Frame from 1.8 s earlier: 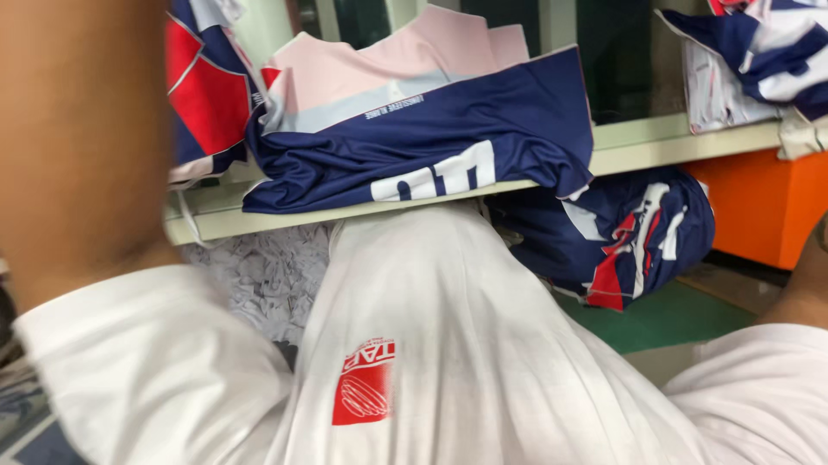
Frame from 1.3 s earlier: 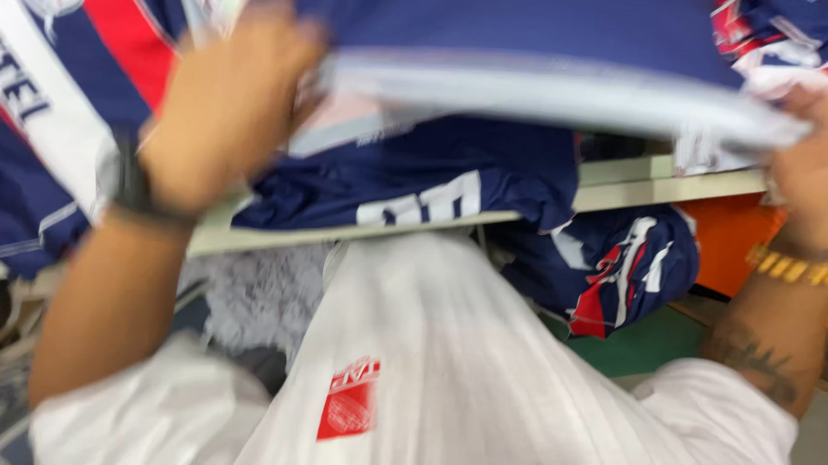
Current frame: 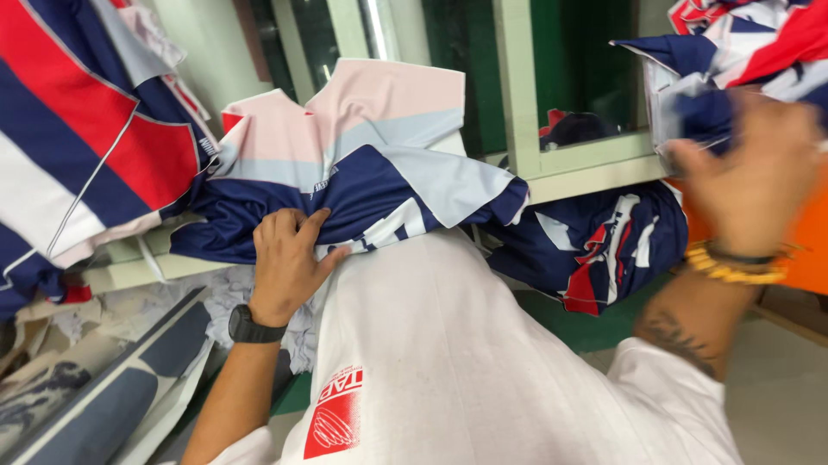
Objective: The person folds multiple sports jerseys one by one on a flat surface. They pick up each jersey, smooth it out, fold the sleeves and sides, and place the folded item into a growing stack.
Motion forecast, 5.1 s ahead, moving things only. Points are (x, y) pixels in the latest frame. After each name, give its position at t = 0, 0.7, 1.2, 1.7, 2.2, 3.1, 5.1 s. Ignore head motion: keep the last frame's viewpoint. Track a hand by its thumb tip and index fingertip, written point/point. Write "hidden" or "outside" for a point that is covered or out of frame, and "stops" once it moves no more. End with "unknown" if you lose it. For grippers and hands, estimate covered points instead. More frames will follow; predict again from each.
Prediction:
navy jersey back panel with large number 40: (352, 181) (394, 259) (394, 193) (394, 3) (418, 49) (421, 25) (505, 68)
navy NORD PRIME 40 jersey front panel: (757, 71) (749, 99) (749, 99) (749, 99) (749, 99) (749, 99) outside
left hand: (337, 248)/(323, 213) (306, 404)/(304, 360) unknown
right hand: (657, 149)/(711, 112) (722, 272)/(709, 258) unknown

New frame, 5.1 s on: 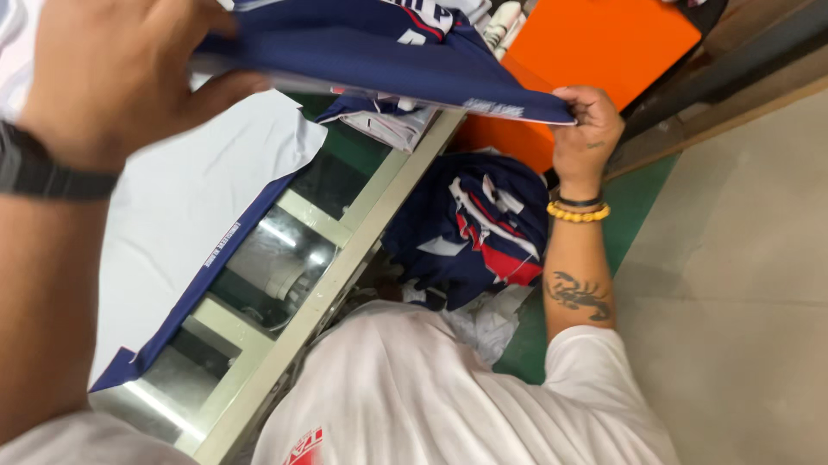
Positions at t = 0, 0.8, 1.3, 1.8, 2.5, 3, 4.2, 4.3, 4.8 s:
navy jersey back panel with large number 40: (188, 213) (188, 213) (188, 213) (188, 213) (161, 269) (169, 256) (111, 224) stops
navy NORD PRIME 40 jersey front panel: (388, 58) (366, 135) (368, 149) (370, 162) (377, 139) (366, 118) (397, 163) (395, 165) (416, 165)
left hand: (214, 64)/(196, 39) (182, 152)/(176, 151) unknown
right hand: (548, 98)/(562, 90) (534, 129)/(546, 124) unknown

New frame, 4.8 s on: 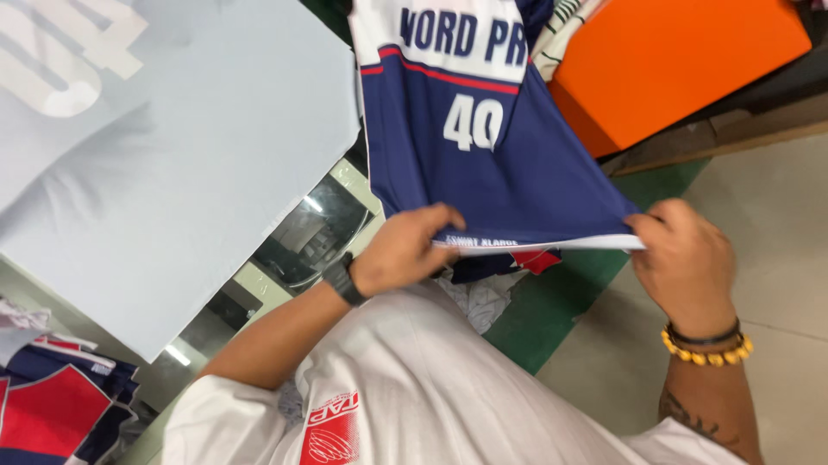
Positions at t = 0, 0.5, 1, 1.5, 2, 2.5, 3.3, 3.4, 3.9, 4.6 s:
navy NORD PRIME 40 jersey front panel: (472, 129) (423, 248) (349, 328) (213, 142) outside (150, 117) (206, 149) (202, 156) (232, 177) (219, 167)
left hand: (439, 250)/(442, 227) (261, 425)/(265, 394) outside outside outside (33, 255)/(30, 252) (94, 311)/(84, 301) (105, 318)/(98, 311) (125, 356)/(130, 359) (172, 328)/(164, 314)
right hand: (633, 237)/(630, 220) (676, 250)/(667, 232) (515, 158)/(491, 153) outside outside (295, 1)/outside (367, 40)/(347, 33) (374, 57)/(352, 50) (408, 61)/(393, 56) (385, 107)/(372, 94)

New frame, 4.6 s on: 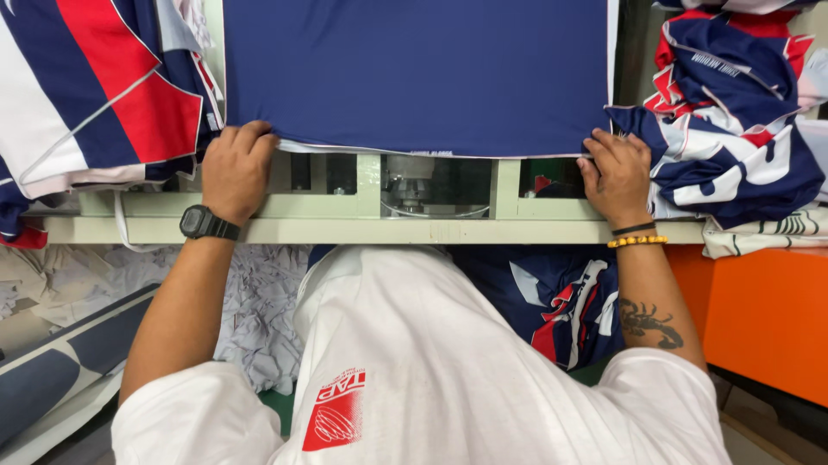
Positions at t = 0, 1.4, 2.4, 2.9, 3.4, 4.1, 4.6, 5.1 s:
navy jersey back panel with large number 40: hidden (385, 320) (194, 381) (428, 145) (420, 81) (410, 126) (409, 116) (410, 142)
navy NORD PRIME 40 jersey front panel: (420, 71) (412, 156) (402, 281) (400, 28) (342, 45) (250, 71) outside (368, 10)
left hand: (270, 151)/(277, 135) (250, 306)/(254, 293) (151, 401)/(139, 382) (222, 69)/(221, 73) (266, 80)/(259, 66) (282, 157)/(278, 148) (236, 158)/(234, 139) (235, 222)/(237, 208)
right hand: (581, 160)/(585, 141) (608, 289)/(608, 276) (746, 370)/(752, 365) (614, 86)/(622, 79) (592, 57)/(611, 32) (493, 197)/(492, 169) (603, 185)/(606, 170) (595, 226)/(588, 210)

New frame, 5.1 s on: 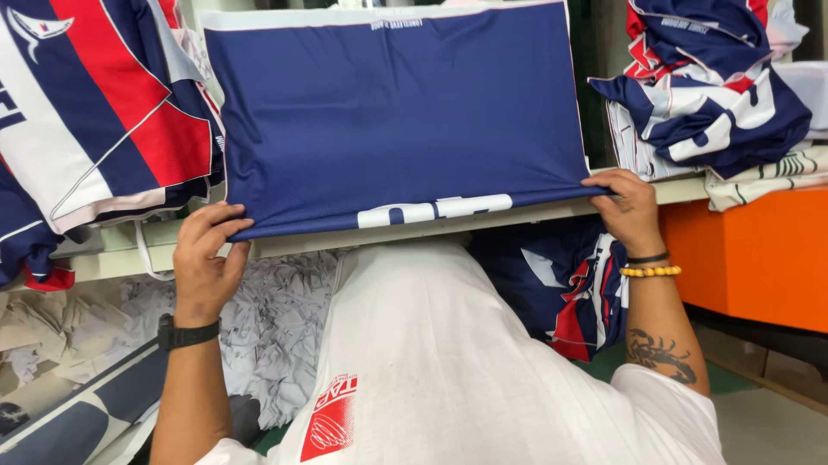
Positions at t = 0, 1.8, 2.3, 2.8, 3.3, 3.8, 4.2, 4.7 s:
navy jersey back panel with large number 40: (408, 123) hidden hidden outside (419, 78) (424, 137) (423, 142) (423, 146)
navy NORD PRIME 40 jersey front panel: (349, 18) hidden hidden hidden (222, 12) (236, 44) (237, 32) (237, 32)

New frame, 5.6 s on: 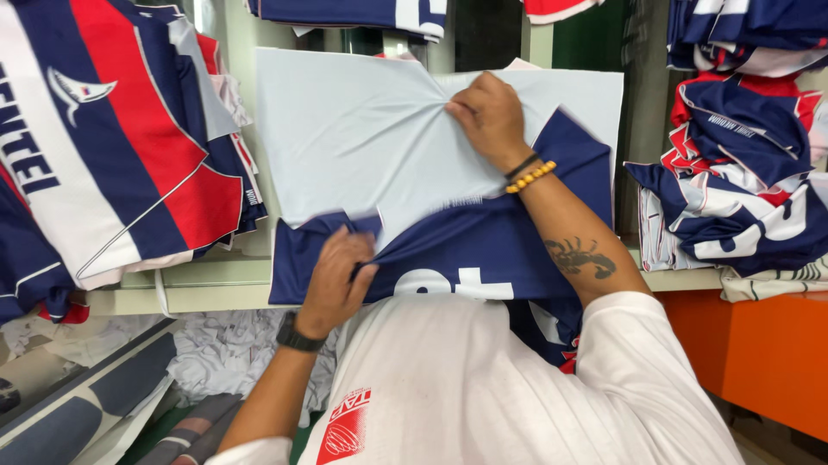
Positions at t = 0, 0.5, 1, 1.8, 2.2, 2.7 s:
navy jersey back panel with large number 40: (446, 252) (410, 227) (477, 275) (477, 196) (440, 202) (732, 82)
navy NORD PRIME 40 jersey front panel: (401, 136) (528, 156) (756, 192) (684, 58) (696, 95) (696, 95)
left hand: (372, 263)/(366, 255) (319, 355)/(308, 347) (392, 388)/(406, 354) (428, 220)/(428, 190) (412, 255)/(419, 233) (430, 262)/(429, 223)

